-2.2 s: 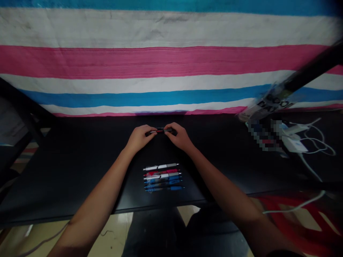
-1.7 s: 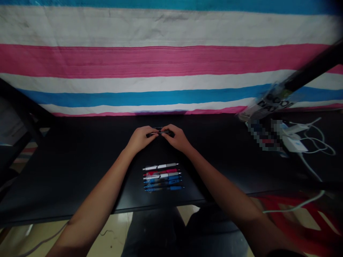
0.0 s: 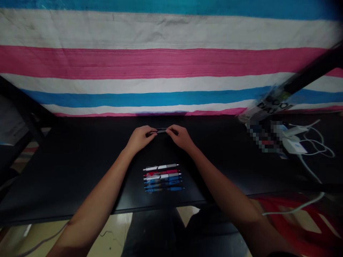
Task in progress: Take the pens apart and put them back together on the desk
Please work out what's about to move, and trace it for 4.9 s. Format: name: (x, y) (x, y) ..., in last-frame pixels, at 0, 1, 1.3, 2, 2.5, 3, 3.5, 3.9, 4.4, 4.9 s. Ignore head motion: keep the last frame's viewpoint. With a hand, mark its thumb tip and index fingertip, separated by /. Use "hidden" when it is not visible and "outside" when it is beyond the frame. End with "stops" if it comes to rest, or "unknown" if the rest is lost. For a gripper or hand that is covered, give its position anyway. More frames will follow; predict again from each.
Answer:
black pen: (160, 131) (160, 132) (161, 132) (161, 131) (160, 132) (161, 132) (159, 131) (154, 128) (153, 130) (151, 130)
left hand: (156, 134)/(158, 132) (156, 134)/(158, 132) (156, 134)/(158, 132) (156, 134)/(157, 132) (156, 134)/(158, 132) (157, 134)/(158, 133) (153, 127)/(154, 126) (138, 116)/(150, 124) (137, 117)/(144, 130) (136, 119)/(142, 129)
right hand: (166, 130)/(166, 133) (167, 130)/(167, 133) (167, 132)/(167, 131) (167, 131)/(167, 132) (166, 131)/(166, 131) (166, 131)/(167, 135) (168, 129)/(168, 131) (164, 134)/(163, 135) (162, 136)/(162, 138) (163, 133)/(163, 138)

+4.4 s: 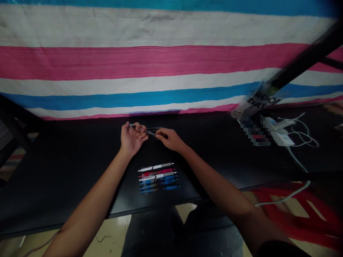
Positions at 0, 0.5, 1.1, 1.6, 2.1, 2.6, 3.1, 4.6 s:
black pen: (146, 131) (145, 131) (142, 130) (138, 129) (137, 128) (136, 129) (137, 129) (152, 131)
left hand: (128, 118)/(137, 131) (129, 120)/(134, 130) (125, 120)/(133, 130) (122, 121)/(130, 129) (122, 122)/(128, 129) (120, 121)/(128, 129) (120, 121)/(128, 129) (142, 133)/(143, 130)
right hand: (156, 136)/(156, 138) (157, 132)/(157, 138) (158, 129)/(156, 136) (157, 130)/(156, 136) (155, 138)/(155, 137) (156, 140)/(155, 140) (156, 140)/(156, 141) (163, 132)/(163, 131)

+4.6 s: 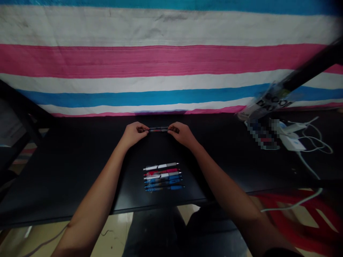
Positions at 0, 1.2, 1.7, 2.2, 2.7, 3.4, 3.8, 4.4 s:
white pen with black clip: (161, 166) (161, 166) (161, 166) (156, 147) (158, 134) stops
left hand: (148, 132)/(148, 129) (150, 134)/(151, 129) (173, 159)/(170, 157) (165, 147)/(163, 147) (159, 136)/(160, 134) stops
right hand: (169, 132)/(168, 131) (169, 134)/(168, 134) (170, 129)/(169, 130) (170, 127)/(169, 130) (164, 131)/(167, 139) (165, 129)/(167, 138) (163, 133)/(163, 132) (164, 132)/(165, 133)

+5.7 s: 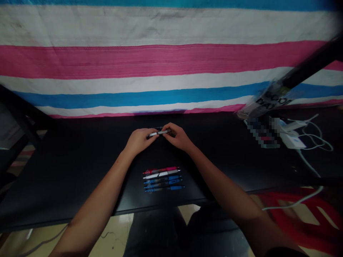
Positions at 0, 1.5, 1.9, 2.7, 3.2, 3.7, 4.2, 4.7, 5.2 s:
white pen with black clip: (158, 133) (152, 132) (153, 135) (149, 140) (148, 139) (148, 141) stops
gray pen grip section: hidden (176, 123) (174, 128) (168, 135) stops
left hand: (157, 136)/(159, 133) (154, 134)/(156, 133) (156, 136)/(157, 135) (153, 140)/(157, 137) (151, 140)/(154, 138) (154, 141)/(154, 141) stops
right hand: (163, 134)/(163, 132) (177, 121)/(178, 122) (171, 130)/(171, 128) (161, 135)/(159, 134) (163, 133)/(160, 134) (163, 134)/(166, 140) (163, 136)/(166, 139) (162, 137)/(163, 140) (163, 136)/(163, 138)

